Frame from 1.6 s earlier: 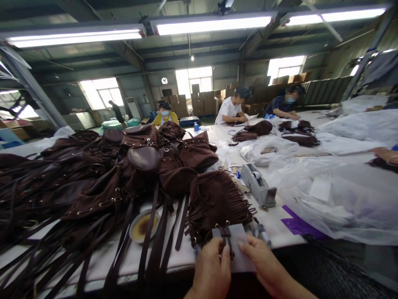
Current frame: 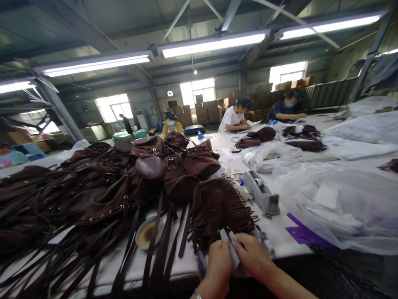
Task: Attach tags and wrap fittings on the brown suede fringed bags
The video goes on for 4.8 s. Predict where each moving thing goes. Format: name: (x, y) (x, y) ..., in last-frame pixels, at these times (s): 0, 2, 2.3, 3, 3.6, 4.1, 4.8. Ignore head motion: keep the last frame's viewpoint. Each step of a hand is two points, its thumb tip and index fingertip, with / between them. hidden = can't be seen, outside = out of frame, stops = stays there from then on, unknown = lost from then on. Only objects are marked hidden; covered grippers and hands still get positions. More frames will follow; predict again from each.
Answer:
piece of clear tape: hidden hidden hidden (273, 202) (273, 209) (223, 238) hidden
left hand: (229, 235)/(234, 252) (227, 232)/(230, 247) (226, 232)/(230, 247) (227, 233)/(230, 248) (226, 239)/(233, 251) (224, 241)/(233, 249) (227, 248)/(233, 246)
right hand: (234, 240)/(233, 250) (255, 256)/(243, 241) (272, 189)/(270, 195) (277, 200)/(277, 207) (275, 212)/(279, 220) (227, 238)/(228, 244) (225, 239)/(227, 240)

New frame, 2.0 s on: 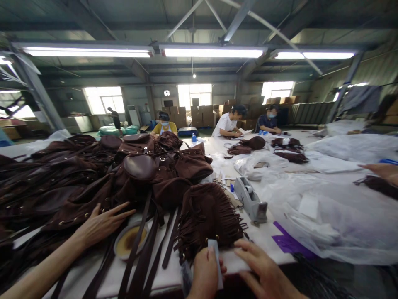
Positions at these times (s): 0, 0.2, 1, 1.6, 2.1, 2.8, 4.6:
piece of clear tape: hidden hidden (263, 210) (262, 217) (212, 247) hidden hidden
left hand: (217, 240)/(219, 257) (216, 240)/(218, 256) (216, 242)/(219, 258) (215, 248)/(221, 261) (213, 250)/(222, 259) (216, 258)/(222, 255) (218, 254)/(216, 247)
right hand: (244, 267)/(233, 251) (263, 198)/(261, 203) (267, 209)/(266, 216) (265, 221)/(268, 229) (217, 247)/(217, 254) (214, 248)/(216, 249) (214, 248)/(223, 256)

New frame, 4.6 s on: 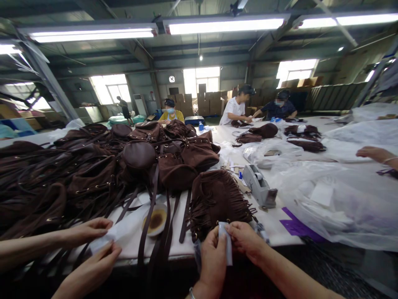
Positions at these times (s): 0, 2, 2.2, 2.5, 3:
white wrapping paper sheet: (225, 242) (221, 232) (223, 238) stops
piece of clear tape: hidden (271, 201) (244, 221) (219, 244) (221, 243)
right hand: (223, 226)/(231, 234) (270, 201)/(274, 206) (247, 224)/(251, 232) (221, 243)/(227, 255) (225, 245)/(229, 253)

